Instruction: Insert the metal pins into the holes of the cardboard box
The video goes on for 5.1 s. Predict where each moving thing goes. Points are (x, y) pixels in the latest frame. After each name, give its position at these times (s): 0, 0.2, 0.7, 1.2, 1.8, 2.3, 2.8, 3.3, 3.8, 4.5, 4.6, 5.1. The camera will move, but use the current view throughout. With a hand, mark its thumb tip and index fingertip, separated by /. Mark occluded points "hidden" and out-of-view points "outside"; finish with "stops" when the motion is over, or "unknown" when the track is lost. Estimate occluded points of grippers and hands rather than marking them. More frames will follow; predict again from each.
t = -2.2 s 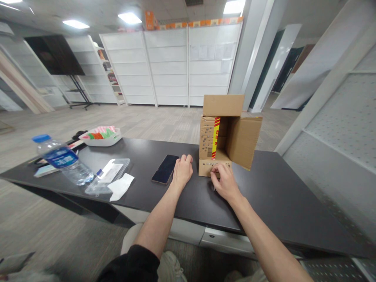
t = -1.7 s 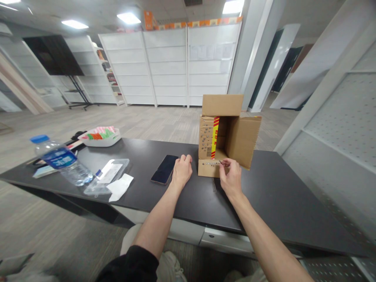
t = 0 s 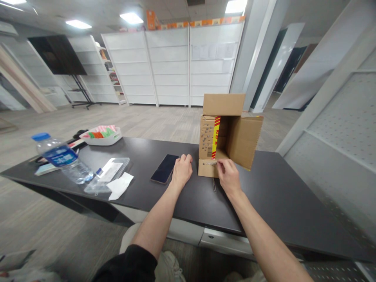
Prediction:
thin metal pin: (216, 186) (216, 186) (216, 186) (216, 186) (213, 180) (210, 181) (211, 179) (226, 165) (223, 162) (221, 162) stops
right hand: (219, 164)/(215, 164) (219, 164)/(216, 164) (219, 165)/(216, 165) (219, 170)/(215, 166) (216, 183)/(209, 178) (215, 184)/(210, 187) (213, 179)/(210, 180) (224, 165)/(224, 165) (224, 163)/(223, 162) (222, 163)/(220, 162) stops

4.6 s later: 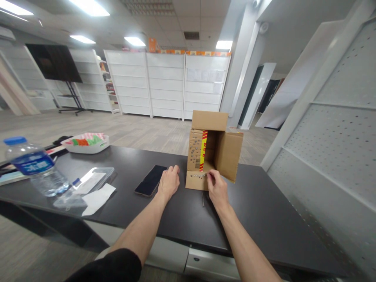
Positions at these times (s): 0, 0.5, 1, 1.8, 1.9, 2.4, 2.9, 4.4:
thin metal pin: (203, 201) (203, 201) (203, 201) (203, 201) (203, 201) (199, 198) (195, 198) (213, 175)
right hand: (209, 176)/(206, 174) (208, 176)/(206, 176) (208, 176)/(206, 177) (209, 181)/(206, 180) (209, 186)/(204, 183) (204, 199)/(197, 200) (201, 197)/(196, 199) (214, 176)/(214, 174)

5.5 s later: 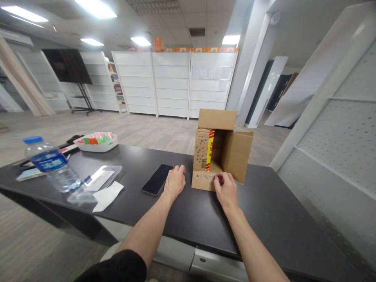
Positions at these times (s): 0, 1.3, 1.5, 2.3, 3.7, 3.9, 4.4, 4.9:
thin metal pin: (217, 177) (216, 178) (216, 178) (203, 176) stops
right hand: (217, 177)/(216, 178) (217, 179)/(215, 180) (217, 178)/(214, 180) (204, 179)/(202, 177) stops

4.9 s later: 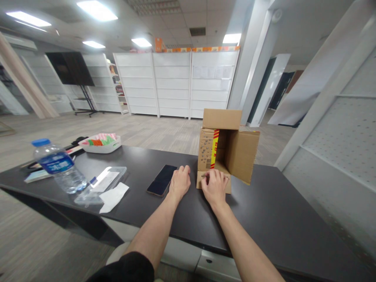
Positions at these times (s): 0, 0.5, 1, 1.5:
right hand: (207, 178)/(206, 177) (207, 176)/(206, 176) (208, 176)/(206, 176) (205, 183)/(200, 182)

